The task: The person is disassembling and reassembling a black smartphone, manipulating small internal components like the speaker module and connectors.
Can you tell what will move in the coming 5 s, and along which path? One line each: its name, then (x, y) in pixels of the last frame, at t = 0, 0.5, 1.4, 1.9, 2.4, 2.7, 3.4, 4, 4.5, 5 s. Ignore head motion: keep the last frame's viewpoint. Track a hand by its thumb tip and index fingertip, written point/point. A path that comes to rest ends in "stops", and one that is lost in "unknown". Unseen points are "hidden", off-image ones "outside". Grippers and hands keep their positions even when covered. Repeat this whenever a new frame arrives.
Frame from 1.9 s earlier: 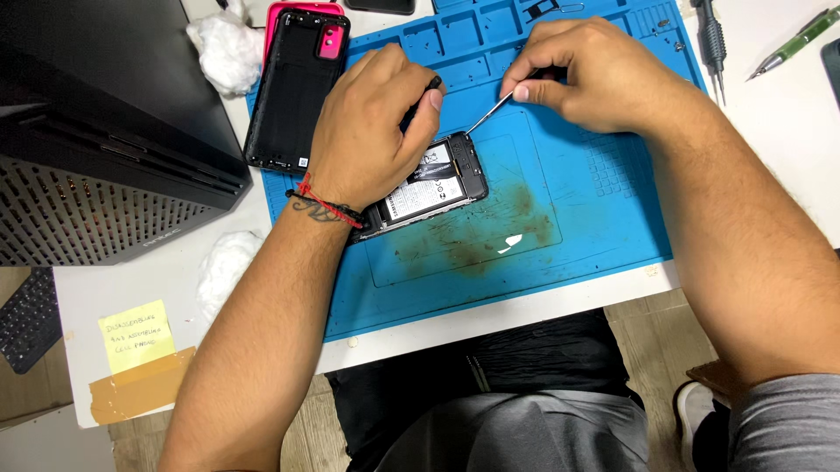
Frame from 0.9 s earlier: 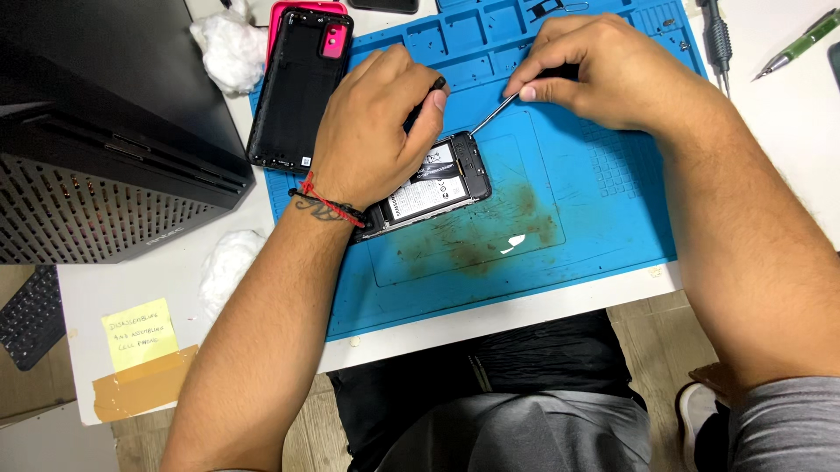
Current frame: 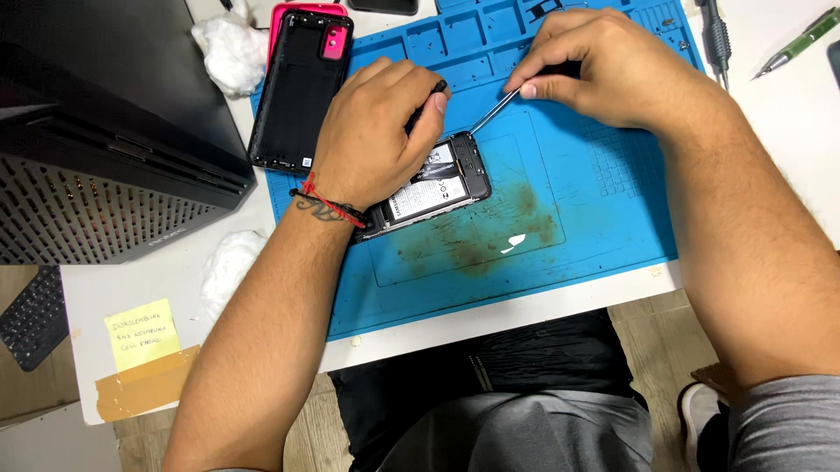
small black screwdriver: (421, 110) (420, 112) (422, 111) (422, 110) (424, 109) (429, 119) (435, 134) (431, 123) stops
left hand: (439, 93)/(433, 107) (440, 95)/(434, 105) (441, 95)/(436, 99) (442, 96)/(438, 100) (444, 97)/(445, 103) (448, 120)/(448, 117) (449, 135)/(454, 127) (440, 112)/(439, 121) (442, 108)/(443, 115) (441, 110)/(441, 114)

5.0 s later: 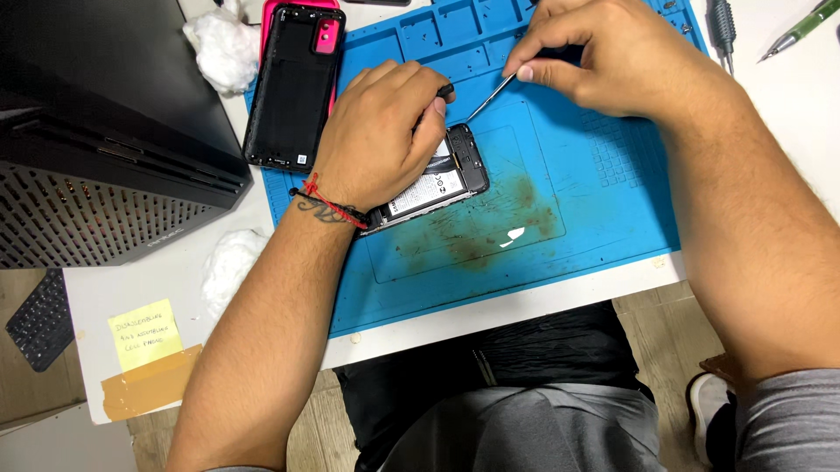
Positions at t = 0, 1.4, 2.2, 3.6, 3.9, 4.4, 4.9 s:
small black screwdriver: (425, 110) (422, 108) (422, 108) (422, 110) (427, 116) (433, 126) (427, 115)
left hand: (436, 104)/(436, 108) (440, 92)/(453, 94) (439, 93)/(452, 96) (440, 93)/(452, 97) (447, 103)/(459, 107) (451, 117)/(457, 116) (448, 103)/(459, 105)
right hand: (516, 76)/(505, 72) (507, 92)/(503, 79) (504, 87)/(501, 80) (503, 89)/(495, 84) (507, 94)/(496, 89) (502, 91)/(492, 91) (504, 84)/(494, 83)

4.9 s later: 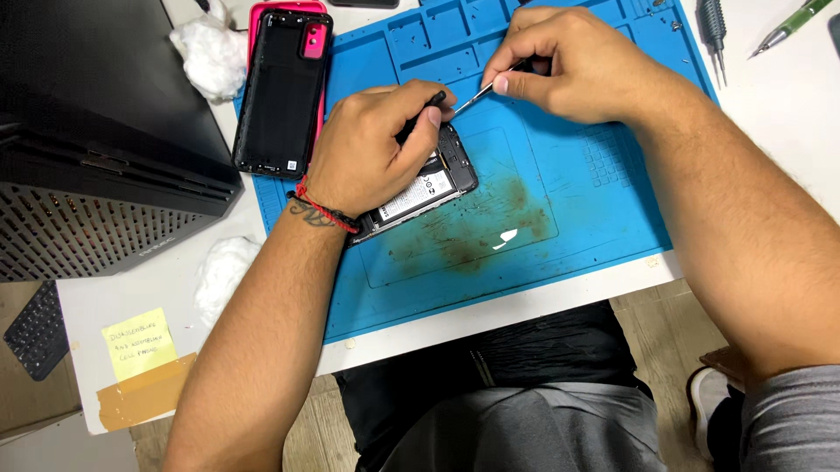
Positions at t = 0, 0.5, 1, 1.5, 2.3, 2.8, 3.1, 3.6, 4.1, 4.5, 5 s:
metal tweezers: (495, 84) (493, 90) (493, 88) (491, 91) (487, 89) (495, 106) (499, 132) (519, 105) (545, 64) (515, 111) (484, 103)
small black screwdriver: (415, 119) (415, 123) (415, 123) (415, 122) (415, 123) (410, 122) (407, 122) (404, 102) (400, 78) (369, 54) (345, 74)
left hand: (434, 107)/(446, 109) (432, 112)/(440, 108) (432, 113)/(440, 110) (430, 112)/(441, 107) (430, 112)/(436, 120) (424, 111)/(429, 125) (423, 109)/(429, 127) (418, 93)/(439, 99) (400, 57)/(430, 71) (366, 52)/(386, 48) (353, 81)/(347, 84)
right hand: (493, 86)/(484, 85) (495, 94)/(480, 90) (498, 90)/(483, 84) (494, 91)/(481, 88) (481, 92)/(471, 90) (491, 106)/(491, 106) (493, 131)/(486, 129) (515, 105)/(509, 100) (551, 69)/(544, 61) (492, 114)/(483, 94) (466, 109)/(475, 99)

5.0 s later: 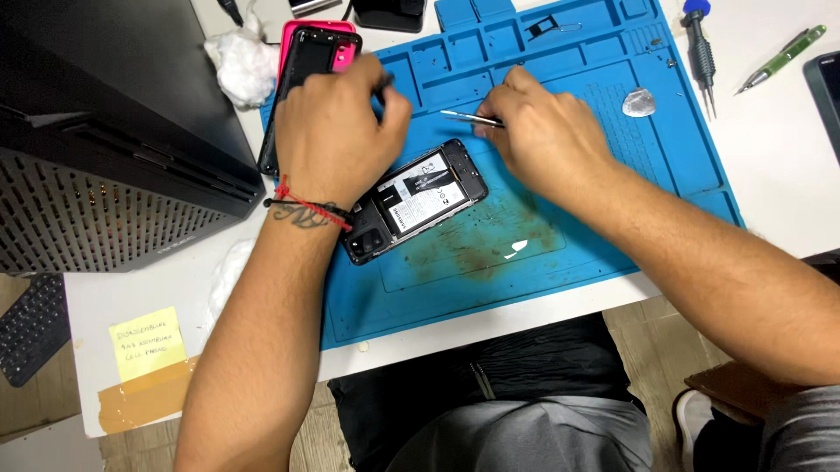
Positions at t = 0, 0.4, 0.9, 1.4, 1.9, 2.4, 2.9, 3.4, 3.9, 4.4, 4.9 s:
opened black smartphone: (411, 201) (413, 204) (420, 221) stops
metal tweezers: (499, 123) (568, 50) (561, 63) (576, 51) (502, 135) (486, 142) (492, 133) (491, 137) (511, 112) (558, 74) (578, 94)
small black screwdriver: (378, 89) (394, 154) (404, 168) (432, 151) (379, 102) (378, 107) (380, 107) (381, 110) (384, 110) (382, 111) (416, 143)
black phone back cover: (304, 81) (304, 81) (319, 106) (313, 77) stops
pink phone case: (308, 75) (308, 75) (320, 89) (320, 63) stops
left hand: (386, 96)/(379, 99) (401, 165)/(382, 178) (411, 183)/(400, 192) (416, 153)/(416, 164) (395, 96)/(370, 108) (397, 99)/(370, 112) (400, 98)/(368, 118) (402, 99)/(369, 122) (403, 102)/(370, 123) (402, 103)/(368, 126) (439, 144)/(409, 145)
right hand: (482, 128)/(490, 119) (534, 60)/(546, 50) (522, 69)/(523, 58) (538, 59)/(546, 50) (488, 141)/(490, 132) (473, 143)/(479, 141) (483, 136)/(484, 130) (477, 141)/(479, 137) (497, 116)/(501, 109) (545, 78)/(548, 65) (566, 103)/(564, 96)

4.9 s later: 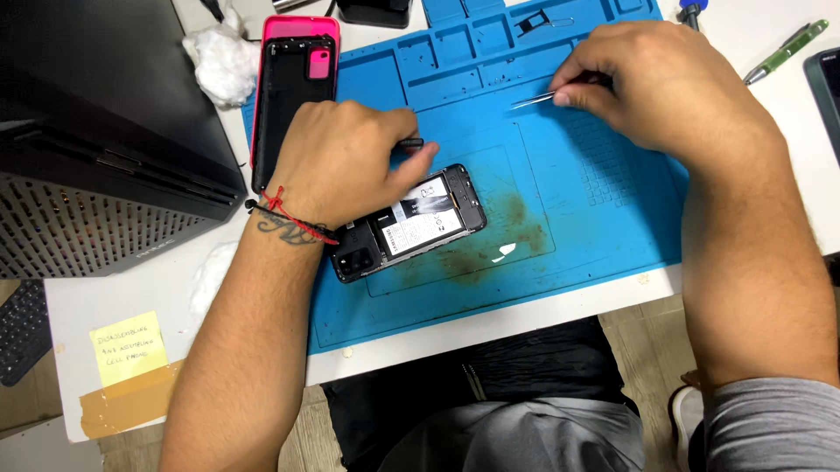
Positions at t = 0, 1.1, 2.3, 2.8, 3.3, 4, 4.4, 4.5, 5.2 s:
opened black smartphone: (406, 223) (406, 223) (406, 223) (406, 223) (401, 221) (401, 185) stops
metal tweezers: (567, 92) (605, 80) (650, 71) (651, 86) stops
small black screwdriver: (399, 143) (442, 147) (409, 121) stops
thin metal pry pick: hidden hidden hidden hidden (482, 221) (470, 175) (467, 178) (468, 178) (478, 189)
left hand: (425, 144)/(394, 144) (460, 149)/(454, 134) (519, 219)/(434, 206) outside/(496, 467) (447, 267)/(435, 182) (438, 206)/(432, 145) (437, 204)/(434, 148) (437, 204)/(434, 147) (457, 205)/(463, 167)
right hand: (557, 101)/(554, 93) (600, 83)/(601, 83) (615, 99)/(636, 82) (508, 170)/(517, 154) (489, 232)/(494, 224) (489, 174)/(483, 169) (486, 173)/(483, 172) (486, 170)/(484, 170) (516, 184)/(503, 194)

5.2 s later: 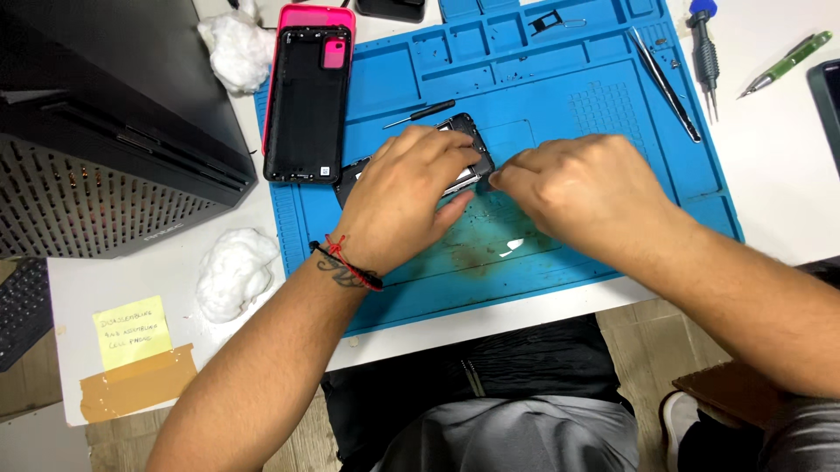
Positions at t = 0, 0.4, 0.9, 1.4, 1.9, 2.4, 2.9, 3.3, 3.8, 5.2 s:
thin metal pry pick: (492, 180) (479, 160) (487, 182) (481, 185) (490, 186) (499, 164) (491, 161) (480, 163) (484, 166) (485, 169)
left hand: (470, 196)/(478, 158) (464, 189)/(476, 158) (472, 186)/(477, 153) (468, 177)/(479, 139) stops
right hand: (529, 176)/(515, 187) (521, 173)/(508, 179) (508, 188)/(495, 177) (513, 195)/(498, 174) (505, 193)/(505, 194) (522, 154)/(522, 165) (517, 150)/(514, 167) (504, 157)/(505, 173) (500, 164)/(505, 176) (502, 156)/(512, 174)

